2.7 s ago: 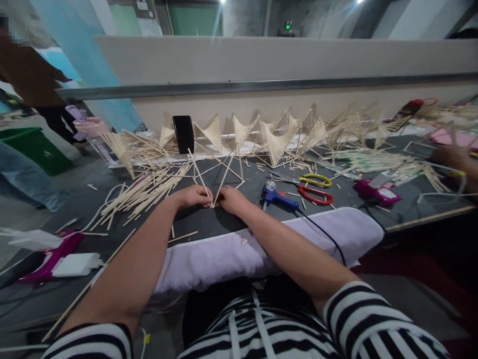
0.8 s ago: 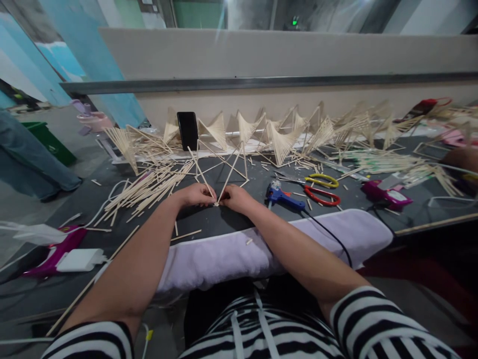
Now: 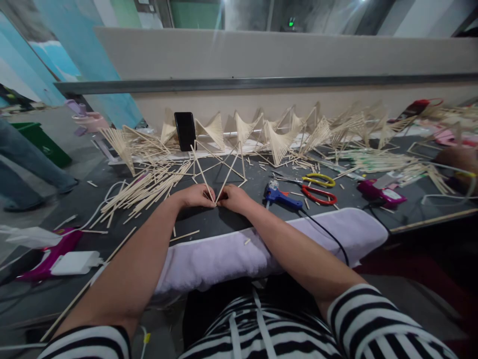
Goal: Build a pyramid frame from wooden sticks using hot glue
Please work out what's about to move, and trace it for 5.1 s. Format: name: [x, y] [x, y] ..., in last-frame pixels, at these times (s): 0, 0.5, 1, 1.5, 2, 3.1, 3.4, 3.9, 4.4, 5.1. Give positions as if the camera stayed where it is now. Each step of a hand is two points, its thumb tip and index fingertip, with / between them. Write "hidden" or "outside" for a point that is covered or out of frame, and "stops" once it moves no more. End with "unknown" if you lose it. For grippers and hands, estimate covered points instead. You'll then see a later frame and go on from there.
blue hot glue gun: [278, 196] [278, 196] [278, 196] [278, 196] [278, 196] [278, 196] [278, 196] [276, 194] [265, 198] [233, 204]
right hand: [219, 204]/[220, 200] [219, 204]/[220, 200] [219, 204]/[220, 200] [220, 202]/[219, 200] [219, 205]/[219, 202] [236, 190]/[228, 187] [262, 167]/[255, 163] [289, 205]/[279, 190] [267, 207]/[262, 202] [232, 215]/[235, 216]

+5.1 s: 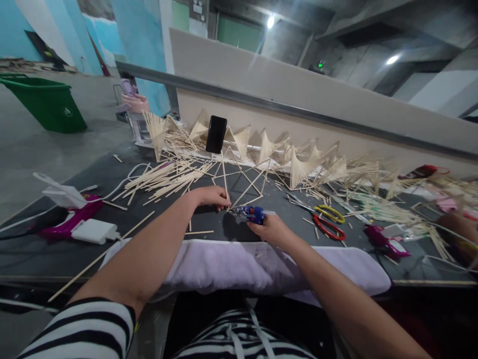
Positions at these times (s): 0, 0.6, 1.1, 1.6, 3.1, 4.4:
blue hot glue gun: [252, 213] [254, 213] [260, 215] [290, 213] hidden [295, 217]
right hand: [250, 223]/[251, 225] [250, 224]/[252, 225] [257, 224]/[258, 226] [294, 223]/[294, 210] [259, 202]/[254, 200] [245, 189]/[241, 194]

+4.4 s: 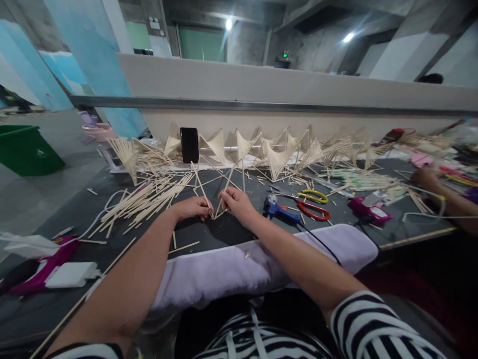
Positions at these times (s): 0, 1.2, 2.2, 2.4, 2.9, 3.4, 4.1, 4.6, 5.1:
right hand: [221, 195]/[220, 200] [216, 212]/[215, 213] stops

